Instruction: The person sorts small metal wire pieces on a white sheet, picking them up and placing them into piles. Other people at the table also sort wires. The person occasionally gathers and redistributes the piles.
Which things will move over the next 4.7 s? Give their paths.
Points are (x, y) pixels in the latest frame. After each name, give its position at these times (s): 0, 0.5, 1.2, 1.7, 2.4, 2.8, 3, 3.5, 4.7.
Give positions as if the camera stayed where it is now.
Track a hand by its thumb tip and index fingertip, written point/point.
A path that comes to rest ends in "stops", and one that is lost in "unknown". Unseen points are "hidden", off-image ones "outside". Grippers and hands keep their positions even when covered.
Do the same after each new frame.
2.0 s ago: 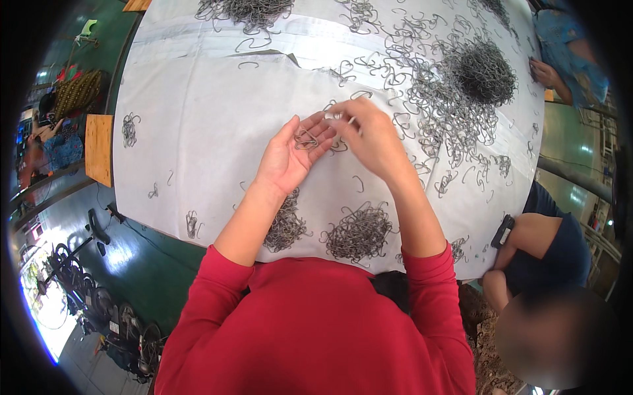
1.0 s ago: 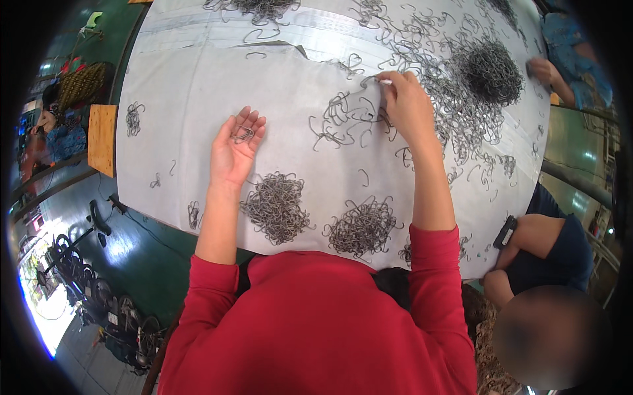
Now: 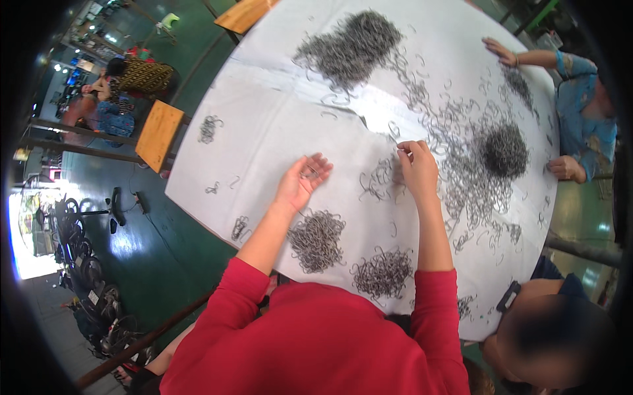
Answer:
small bunch of wire hooks: (310, 173) (320, 169) (327, 165) (310, 174) (309, 169) (302, 169) (300, 168) hidden (297, 162)
gray wire hook: (400, 147) hidden hidden (394, 136) (385, 273) hidden hidden hidden hidden
gray wire hook: hidden hidden hidden hidden hidden hidden (445, 226) (443, 223) (433, 294)
left hand: (305, 156)/(319, 155) (315, 155)/(330, 154) (321, 154)/(334, 153) (303, 157)/(320, 156) (303, 155)/(317, 152) (298, 154)/(312, 151) (296, 155)/(310, 152) unknown
right hand: (404, 154)/(404, 151) (397, 128)/(403, 128) (443, 148)/(438, 146) (395, 136)/(402, 135) (386, 280)/(390, 274) (409, 250)/(430, 231) (394, 246)/(410, 223) (440, 228)/(443, 228) (433, 295)/(434, 290)

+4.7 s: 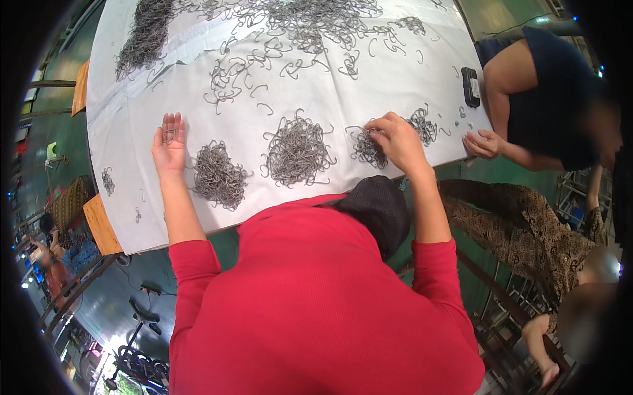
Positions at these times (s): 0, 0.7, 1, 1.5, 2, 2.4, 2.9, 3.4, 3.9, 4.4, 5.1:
gray wire hook: hidden (368, 53) (380, 102) hidden hidden hidden hidden hidden hidden hidden hidden
right hand: (374, 134)/(370, 128) (371, 55)/(376, 56) (384, 103)/(385, 104) (373, 79)/(363, 71) (376, 72)/(370, 66) (378, 68)/(373, 63) (366, 72)/(364, 69) (329, 82)/(330, 66) (293, 77)/(304, 51) (285, 93)/(278, 76) (278, 59)/(275, 44)

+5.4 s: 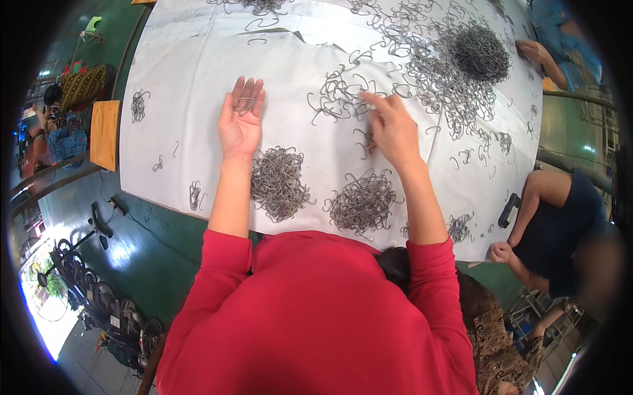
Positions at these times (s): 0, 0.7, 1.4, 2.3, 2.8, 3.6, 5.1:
left hand: (228, 94)/(245, 80) (234, 93)/(259, 79) (232, 91)/(258, 77) stops
right hand: (376, 113)/(365, 98) (359, 104)/(365, 105) (406, 113)/(404, 100) (414, 173)/(414, 171) (379, 136)/(375, 133) (345, 84)/(365, 60) (393, 167)/(389, 166)

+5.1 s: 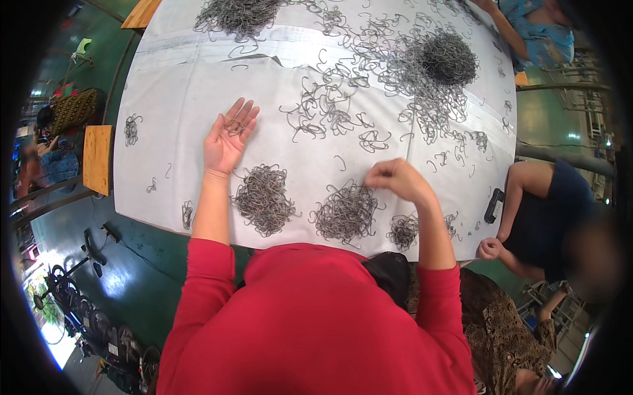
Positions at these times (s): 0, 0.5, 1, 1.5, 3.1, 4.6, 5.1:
small bunch of wire hooks: hidden hidden (234, 131) (235, 131) hidden (218, 152) (222, 149)
right hand: (372, 177)/(369, 177) (361, 101)/(364, 90) (301, 107)/(307, 76) (317, 73)/(333, 51) (310, 107)/(336, 76) (339, 93)/(330, 78) (353, 100)/(350, 86)

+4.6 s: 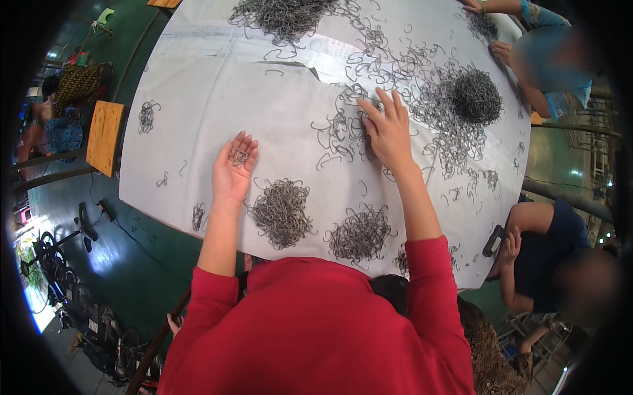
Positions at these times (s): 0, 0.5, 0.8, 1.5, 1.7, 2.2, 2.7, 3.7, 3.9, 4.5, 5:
small bunch of wire hooks: (238, 156) (243, 153) (242, 151) (242, 151) (241, 152) (244, 150) (242, 148) (244, 150) (244, 149) (245, 146) (236, 136)
gray wire hook: hidden hidden hidden hidden (381, 124) (393, 157) hidden hidden hidden hidden hidden
gray wire hook: hidden hidden hidden hidden hidden hidden hidden (381, 119) (377, 115) (385, 121) (433, 251)
left hand: (230, 140)/(245, 133) (233, 136)/(251, 129) (233, 136)/(250, 129) (233, 136)/(249, 128) (233, 136)/(249, 128) (235, 134)/(252, 126) (235, 132)/(251, 125) (235, 134)/(252, 126) (234, 134)/(252, 126) (234, 132)/(252, 123) (229, 124)/(248, 115)
right hand: (371, 117)/(365, 99) (383, 126)/(382, 111) (380, 129)/(378, 115) (398, 124)/(398, 113) (384, 123)/(387, 119) (392, 164)/(395, 168) (383, 154)/(374, 144) (384, 124)/(383, 120) (379, 120)/(381, 117) (388, 121)/(390, 121) (435, 250)/(436, 249)

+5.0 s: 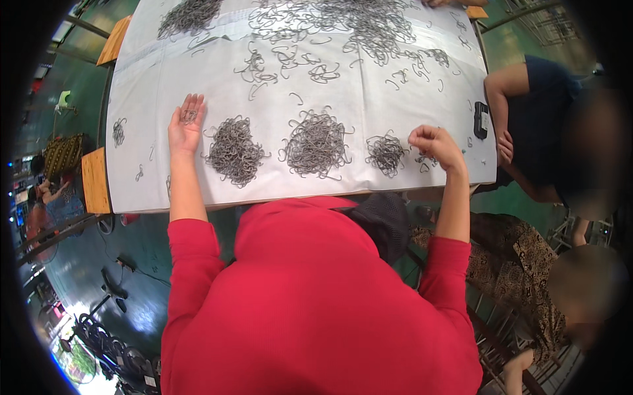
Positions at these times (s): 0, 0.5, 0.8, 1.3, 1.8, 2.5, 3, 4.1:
gray wire hook: hidden hidden hidden hidden (328, 50) (326, 109) hidden hidden
gray wire hook: hidden hidden hidden hidden hidden hidden (330, 53) (334, 37)
right hand: (410, 138)/(411, 139) (385, 95)/(389, 84) (326, 76)/(333, 56) (326, 78)/(334, 56) (334, 50)/(337, 50) (331, 100)/(329, 99) (333, 51)/(337, 51) (340, 33)/(345, 31)

